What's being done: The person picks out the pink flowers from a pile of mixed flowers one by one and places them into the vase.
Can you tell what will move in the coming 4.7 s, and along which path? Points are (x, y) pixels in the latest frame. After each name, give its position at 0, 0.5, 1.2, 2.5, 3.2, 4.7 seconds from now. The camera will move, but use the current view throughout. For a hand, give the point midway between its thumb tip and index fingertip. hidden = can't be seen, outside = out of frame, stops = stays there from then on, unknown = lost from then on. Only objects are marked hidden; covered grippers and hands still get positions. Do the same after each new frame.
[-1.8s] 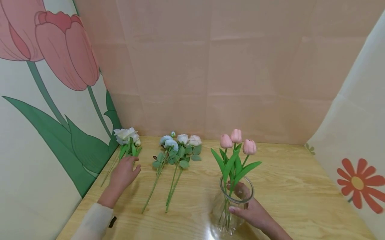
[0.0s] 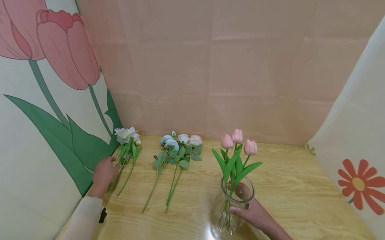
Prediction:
large white flower: (124, 138) (124, 138) (124, 138) (129, 129) (142, 127) (173, 134)
left hand: (127, 162) (125, 163) (121, 167) (127, 164) (140, 163) (169, 169)

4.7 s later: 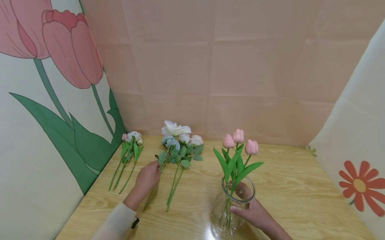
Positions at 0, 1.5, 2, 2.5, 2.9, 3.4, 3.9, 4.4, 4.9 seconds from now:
large white flower: (174, 134) (187, 150) stops
left hand: (170, 168) (171, 169) (157, 167) (147, 166) (142, 167) (141, 172) stops

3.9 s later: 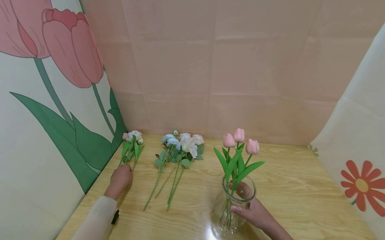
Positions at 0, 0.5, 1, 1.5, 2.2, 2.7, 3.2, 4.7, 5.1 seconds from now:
cream tulip: (137, 157) (137, 156) (139, 156) (145, 153) (153, 150) (161, 148) (168, 148) (174, 156) (174, 156)
left hand: (140, 172) (141, 174) (142, 173) (147, 171) (156, 167) (163, 165) (169, 166) (170, 168) (161, 166)

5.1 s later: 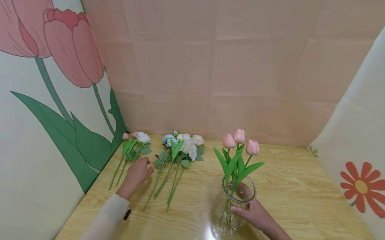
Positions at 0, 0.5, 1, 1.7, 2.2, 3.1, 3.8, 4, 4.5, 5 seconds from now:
white rose with leaves: (138, 153) (138, 153) (138, 153) (137, 153) (138, 152) (146, 151) (149, 155) stops
left hand: (160, 166) (148, 167) (143, 170) (139, 171) (138, 171) (147, 170) (150, 173) (151, 174) (152, 175) (142, 167)

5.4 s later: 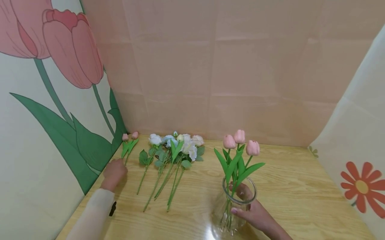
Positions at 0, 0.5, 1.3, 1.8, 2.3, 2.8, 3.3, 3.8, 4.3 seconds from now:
pink tulip: (123, 154) (123, 154) (124, 154) (124, 152) (128, 148) (135, 145) (148, 142) (157, 142) (169, 141)
left hand: (132, 168) (128, 171) (127, 171) (127, 169) (130, 168) (139, 160) (151, 162) (164, 163) (177, 166)

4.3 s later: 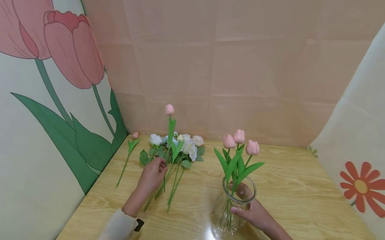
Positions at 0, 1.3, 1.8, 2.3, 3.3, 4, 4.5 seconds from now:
pink tulip: (170, 141) (194, 138) (203, 136) (216, 129) (230, 128) (242, 141) (245, 148)
left hand: (177, 166) (202, 170) (212, 170) (225, 166) (240, 163) (246, 175) (247, 181)

